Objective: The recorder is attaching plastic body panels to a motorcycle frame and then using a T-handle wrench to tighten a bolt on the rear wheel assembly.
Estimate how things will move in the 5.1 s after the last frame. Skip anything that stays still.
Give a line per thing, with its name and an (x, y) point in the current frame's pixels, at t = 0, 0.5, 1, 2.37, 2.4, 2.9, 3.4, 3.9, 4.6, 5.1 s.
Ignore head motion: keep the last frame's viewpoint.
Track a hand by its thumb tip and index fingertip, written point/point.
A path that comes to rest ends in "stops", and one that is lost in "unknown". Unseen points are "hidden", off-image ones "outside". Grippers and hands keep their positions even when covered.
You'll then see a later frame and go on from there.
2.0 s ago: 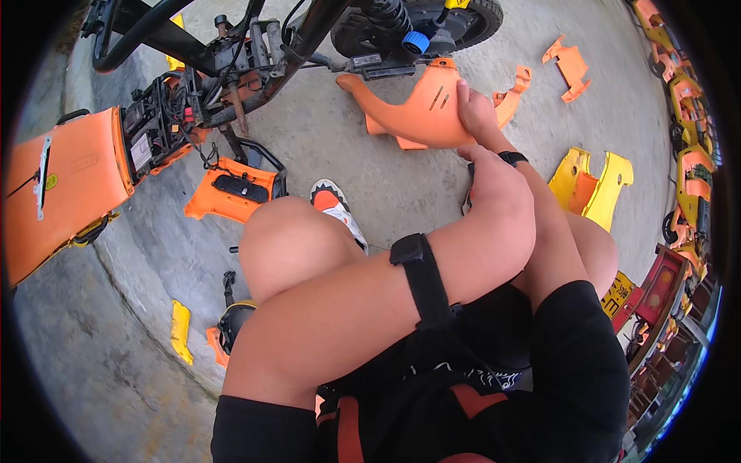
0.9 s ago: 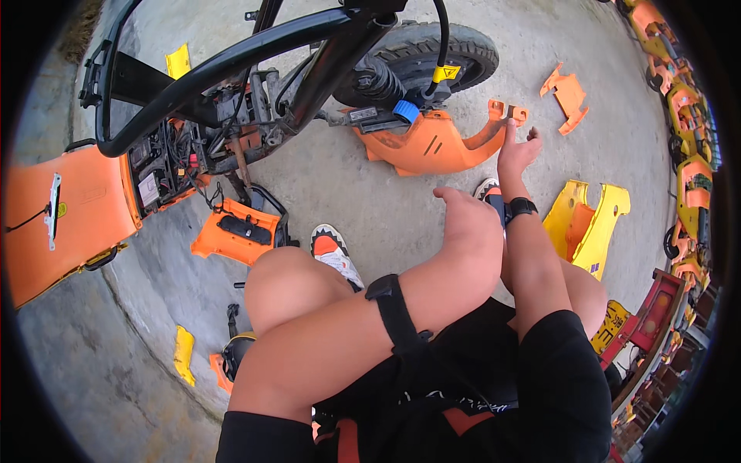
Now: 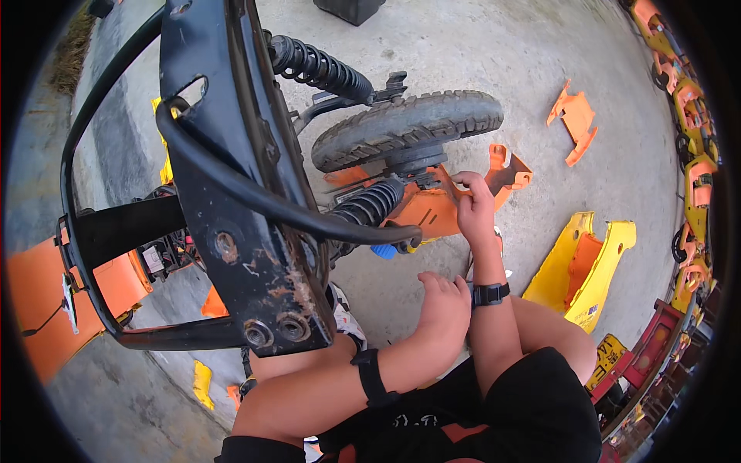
left hand: (446, 308)/(452, 279) (433, 304)/(440, 273) (439, 307)/(448, 276) (405, 192)/(387, 186) (406, 191)/(388, 185) (426, 191)/(401, 189) (426, 197)/(402, 194) (407, 177)/(407, 172) (408, 178)/(405, 173) (403, 173)/(406, 168)
right hand: (469, 195)/(460, 174) (461, 186)/(452, 171) (541, 184)/(540, 174) (563, 251)/(554, 236) (563, 253)/(554, 238) (529, 306)/(522, 290) (511, 316)/(506, 301) (501, 323)/(497, 308) (494, 327)/(492, 315) (497, 328)/(497, 315)

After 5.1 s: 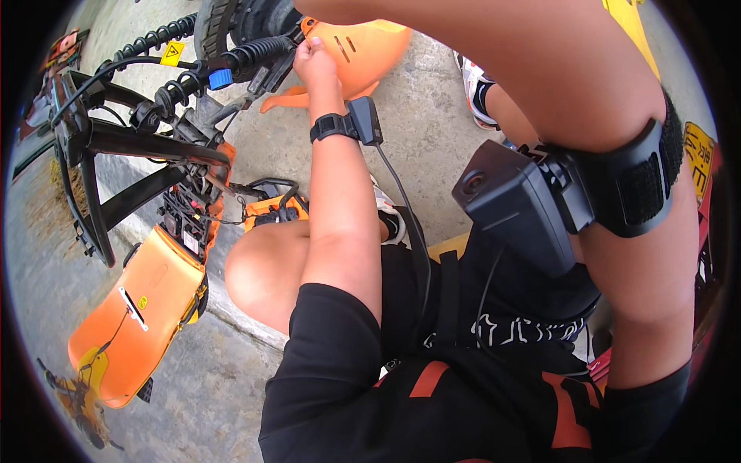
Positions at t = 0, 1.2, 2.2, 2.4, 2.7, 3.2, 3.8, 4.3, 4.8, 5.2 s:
right hand: (362, 56)/(381, 51) (329, 32)/(331, 25) (322, 31)/(336, 29) (322, 28)/(333, 27) (325, 27)/(336, 23) (321, 25)/(333, 25) (322, 23)/(328, 24) (325, 28)/(328, 31) (321, 21)/(333, 21) (322, 18)/(332, 18)

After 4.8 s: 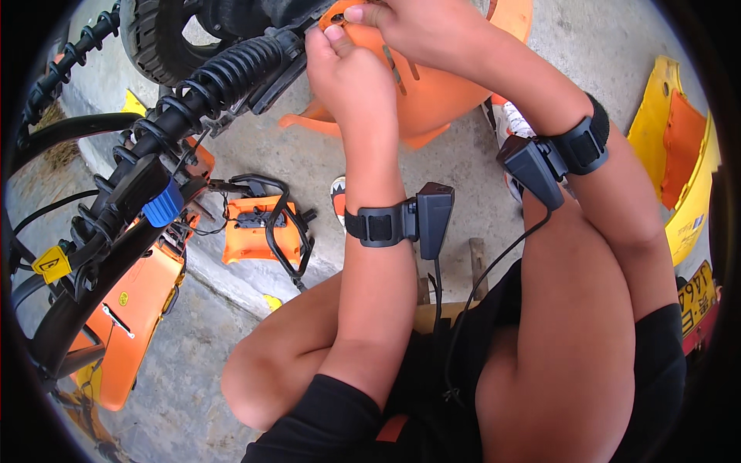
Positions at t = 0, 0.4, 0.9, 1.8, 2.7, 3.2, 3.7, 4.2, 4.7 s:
curved orange plastic fender with vent slots: (421, 88) (416, 85) (407, 85) (417, 84) (413, 82) (405, 71) stops
left hand: (328, 27)/(350, 24) (330, 28)/(348, 35) (329, 28)/(337, 40) (332, 27)/(347, 34) (332, 26)/(340, 33) (334, 34)/(319, 31) (331, 32)/(311, 6) (327, 29)/(318, 8) (324, 26)/(320, 6)
right hand: (358, 10)/(375, 12) (359, 7)/(376, 8) (352, 15)/(365, 18) (360, 11)/(381, 10) (357, 9)/(373, 10) (359, 10)/outside (357, 19)/outside (355, 16)/outside (354, 7)/outside

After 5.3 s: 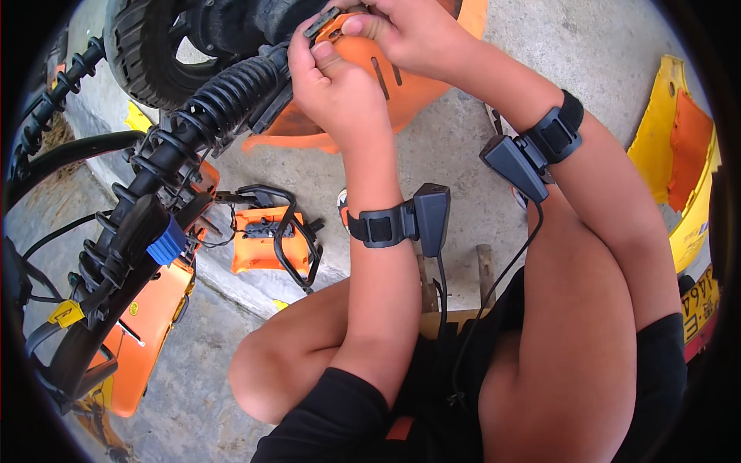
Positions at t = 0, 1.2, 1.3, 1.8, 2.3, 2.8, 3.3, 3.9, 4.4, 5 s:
left hand: (316, 43)/(317, 16) (318, 38)/(314, 22) (317, 38)/(315, 19) (319, 38)/(315, 18) (318, 38)/(314, 20) (323, 38)/(316, 21) (330, 36)/(318, 20) (328, 37)/(318, 21) (325, 37)/(318, 22) (323, 40)/(305, 40)
right hand: (348, 20)/(341, 9) (348, 27)/outside (352, 22)/outside (348, 17)/(339, 4) (347, 10)/(337, 1) (348, 14)/(340, 2) (353, 21)/(340, 5) (357, 20)/(342, 5) (357, 22)/(346, 4) (355, 23)/(357, 22)

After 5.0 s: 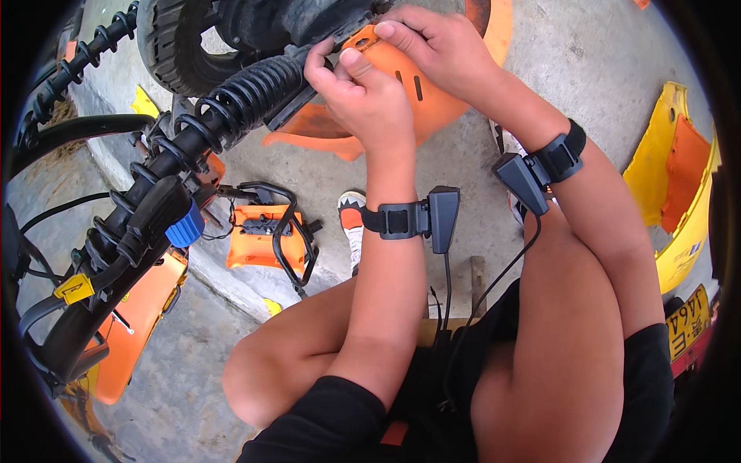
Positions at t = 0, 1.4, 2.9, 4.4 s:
left hand: (348, 46)/(328, 44) (338, 31)/(360, 36) (335, 24)/(359, 30) (349, 29)/(372, 49)
right hand: (379, 33)/(379, 32) (358, 21)/(383, 36) (355, 24)/(387, 37) (351, 29)/(390, 43)

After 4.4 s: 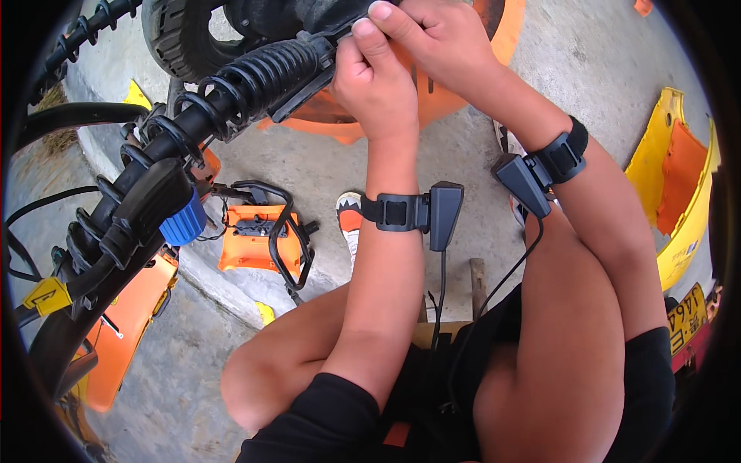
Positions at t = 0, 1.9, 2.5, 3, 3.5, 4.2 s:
curved orange plastic fender with vent slots: (431, 97) hidden (269, 257) (301, 180) (295, 200) (309, 172)
left hand: (365, 19)/(384, 43) (326, 365)/(326, 361) (287, 417)/(285, 411) (320, 374)/(321, 367) (435, 294)/(438, 295) (415, 288)/(423, 290)

